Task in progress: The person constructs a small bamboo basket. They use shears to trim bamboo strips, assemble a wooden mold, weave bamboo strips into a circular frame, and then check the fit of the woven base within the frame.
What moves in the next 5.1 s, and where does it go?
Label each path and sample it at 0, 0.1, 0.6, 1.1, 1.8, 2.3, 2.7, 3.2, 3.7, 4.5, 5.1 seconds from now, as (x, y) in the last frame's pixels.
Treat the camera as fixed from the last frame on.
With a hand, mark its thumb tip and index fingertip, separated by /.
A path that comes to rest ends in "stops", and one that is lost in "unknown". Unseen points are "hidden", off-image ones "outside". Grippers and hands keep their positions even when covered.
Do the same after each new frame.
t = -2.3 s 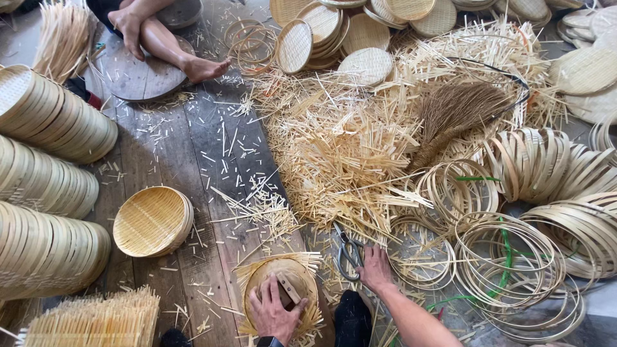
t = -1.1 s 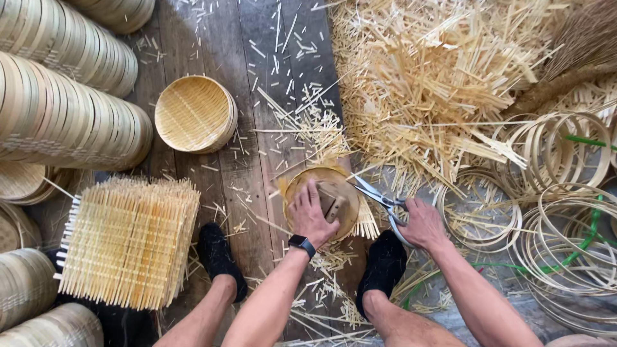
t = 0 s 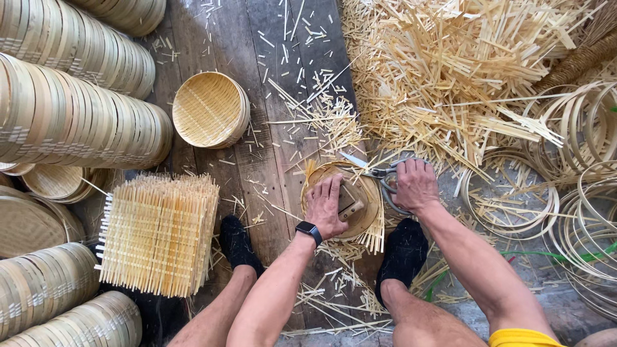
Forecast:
large metal shears: (380, 173) (384, 176) (388, 174) (395, 176) (384, 171) (385, 172) (392, 173) (392, 176) (393, 176) (393, 179) (389, 180)
round wooden mold with handle: (343, 200) (344, 201) (352, 194) (354, 195) (357, 198) (351, 195) (352, 194) (354, 193) (354, 196) (351, 199) (343, 199)
left hand: (346, 224)/(339, 174) (346, 224)/(338, 175) (360, 216)/(329, 171) (347, 217)/(332, 171) (337, 219)/(353, 177) (360, 211)/(333, 172) (356, 221)/(361, 201) (366, 213)/(334, 175) (356, 221)/(350, 175) (337, 226)/(366, 196) (359, 224)/(353, 185)
right hand: (401, 181)/(411, 176) (409, 179)/(416, 177) (409, 176)/(422, 175) (419, 177)/(427, 177) (395, 181)/(412, 168) (394, 184)/(414, 168) (407, 180)/(426, 173) (401, 188)/(423, 176) (402, 183)/(420, 173) (408, 180)/(422, 177) (400, 187)/(412, 172)

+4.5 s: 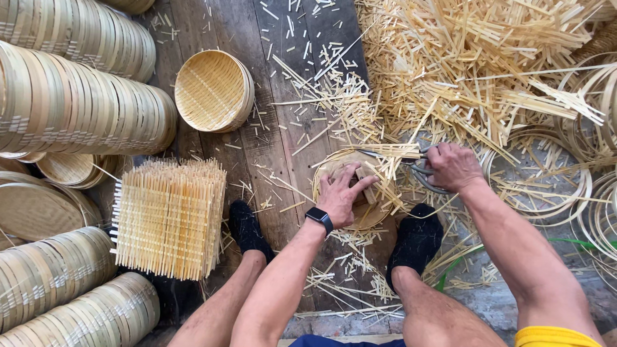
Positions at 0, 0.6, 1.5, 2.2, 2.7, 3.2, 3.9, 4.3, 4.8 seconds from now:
large metal shears: (407, 160) (402, 161) (491, 166) (448, 124) (435, 172) (433, 160) stops
left hand: (346, 210)/(376, 179) (368, 209)/(362, 169) (362, 195)/(326, 159) (324, 143)/(288, 136) (447, 131)/(424, 93) (342, 148)/(338, 152) (351, 146)/(349, 152) (319, 183)/(314, 181) (315, 193)/(310, 193)
right hand: (423, 161)/(439, 158) (414, 169)/(428, 152) (486, 190)/(507, 199) (454, 138)/(466, 146) (426, 182)/(441, 185) (386, 176)/(390, 169) (388, 174)/(393, 173) (392, 195)/(395, 193) (390, 196)/(394, 197)

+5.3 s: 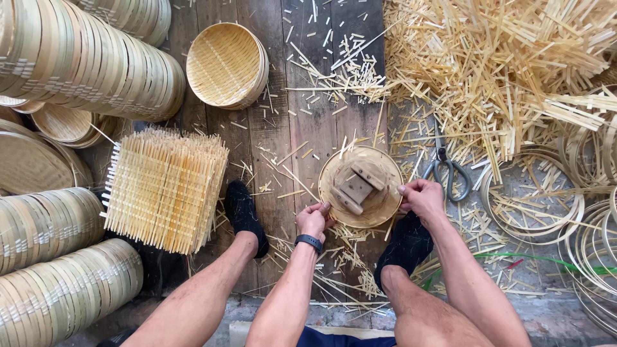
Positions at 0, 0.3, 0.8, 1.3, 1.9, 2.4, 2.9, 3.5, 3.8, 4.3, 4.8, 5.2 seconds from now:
round wooden mold with handle: (360, 186) (360, 186) (360, 186) (369, 165) (383, 164) (410, 168) (360, 179) (352, 175) stops
round woven bamboo basket: (361, 187) (362, 173) (364, 171) (356, 162) (372, 155) (311, 155) (287, 158) (332, 166) (345, 164) (339, 152) (209, 60) (213, 61)
left hand: (325, 202)/(323, 203) (345, 208)/(338, 208) (347, 205)/(340, 205) (350, 183)/(336, 165) (353, 165)/(349, 146) (268, 142)/(279, 142) (234, 140)/(257, 139) (290, 135)/(301, 138) (315, 129)/(310, 123) (348, 198)/(356, 182) (240, 100)/(245, 88) (242, 101)/(248, 89)
right hand: (400, 185)/(403, 189) (398, 185)/(400, 187) (399, 183)/(404, 184) (363, 171)/(393, 152) (379, 168)/(387, 157) (439, 180)/(407, 162) (396, 187)/(388, 175) (384, 188)/(377, 185) (405, 202)/(404, 194) (396, 204)/(395, 200) stops

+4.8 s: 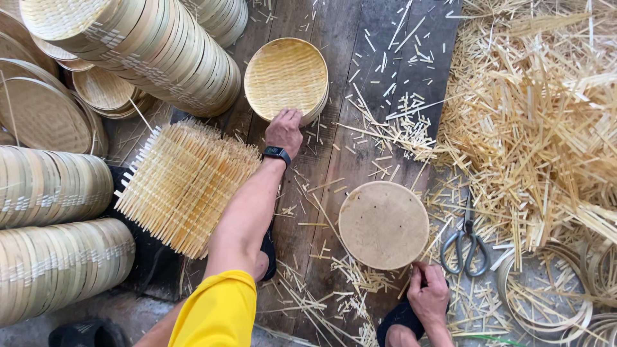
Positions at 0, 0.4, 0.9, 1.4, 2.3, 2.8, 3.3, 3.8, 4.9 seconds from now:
square woven bamboo mat: (188, 189) (188, 189) (188, 189) (184, 193) (170, 155) (172, 176) (321, 169) (392, 223) (378, 218)
left hand: (292, 121)/(300, 111) (291, 122)/(299, 112) (292, 123)/(292, 112) (233, 213)/(197, 173) (121, 162)/(123, 151) (167, 189)/(171, 185) (340, 253)/(346, 248) (350, 209)/(323, 185) (337, 212)/(336, 209)
right hand: (417, 268)/(416, 265) (415, 267)/(415, 263) (416, 269)/(416, 264) (417, 272)/(416, 267) (417, 272)/(418, 266) (415, 271)/(416, 266) (439, 254)/(431, 251) (428, 252)/(431, 241) (416, 241)/(423, 237)

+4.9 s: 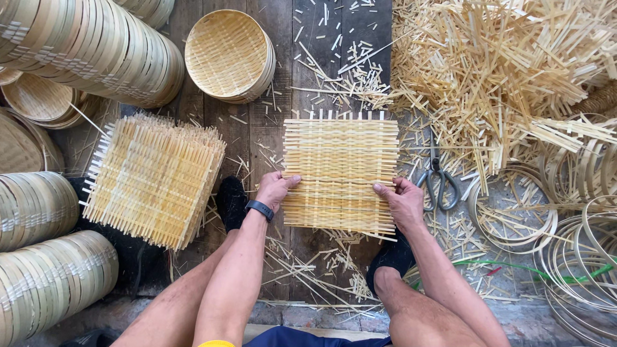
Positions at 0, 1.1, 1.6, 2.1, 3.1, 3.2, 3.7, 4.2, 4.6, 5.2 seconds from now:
thin bamboo hoop: (513, 208) (513, 208) (520, 205) (538, 225) (528, 239) (528, 263) (474, 328) (439, 250) (376, 216) (356, 199)
left hand: (300, 177)/(299, 175) (330, 218)/(349, 184) (334, 218)/(350, 183) (334, 217)/(351, 180) (467, 208)/(482, 200) (484, 226)/(501, 222) (461, 207)/(437, 258) (364, 183)/(379, 211) (293, 156)/(314, 172) (296, 142)/(297, 165)
right hand: (376, 187)/(382, 182) (376, 184)/(384, 181) (462, 195)/(477, 192) (517, 247)/(522, 242) (614, 303)/outside (548, 281)/outside (462, 284)/(477, 280) (464, 202)/(487, 188) (490, 175)/(454, 192) (441, 162)/(424, 190)

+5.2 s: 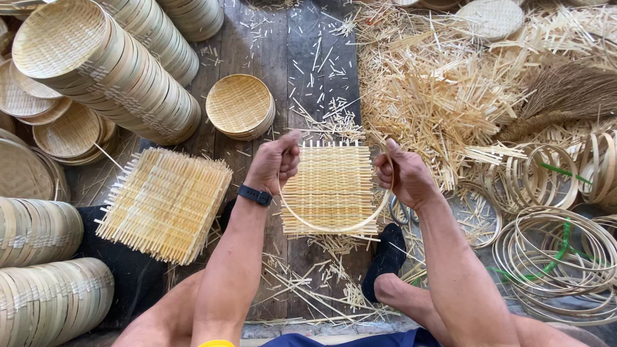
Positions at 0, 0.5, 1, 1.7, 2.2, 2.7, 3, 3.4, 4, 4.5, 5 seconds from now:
square woven bamboo mat: (327, 189) (327, 189) (327, 189) (327, 189) (327, 189) (327, 189) (327, 189) (327, 189) (327, 189) (325, 162) (325, 163)
thin bamboo hoop: (335, 185) (334, 188) (334, 171) (324, 180) (323, 179) (321, 178) (322, 179) (323, 182) (323, 184) (326, 176) (327, 177)
left hand: (295, 134)/(294, 153) (300, 143)/(296, 158) (276, 154)/(294, 156) (289, 182)/(286, 174) (287, 182)/(287, 175) (285, 183)/(283, 176) (287, 183)/(284, 176) (288, 185)/(285, 179) (288, 188)/(284, 183) (325, 148)/(324, 143) (325, 147)/(326, 142)
right hand: (391, 143)/(383, 165) (375, 147)/(381, 170) (387, 144)/(375, 153) (359, 177)/(361, 171) (357, 175)/(359, 170) (355, 173)/(358, 170) (356, 174)/(359, 171) (357, 176)/(360, 172) (355, 179)/(360, 175) (307, 213)/(308, 177) (306, 214)/(308, 181)

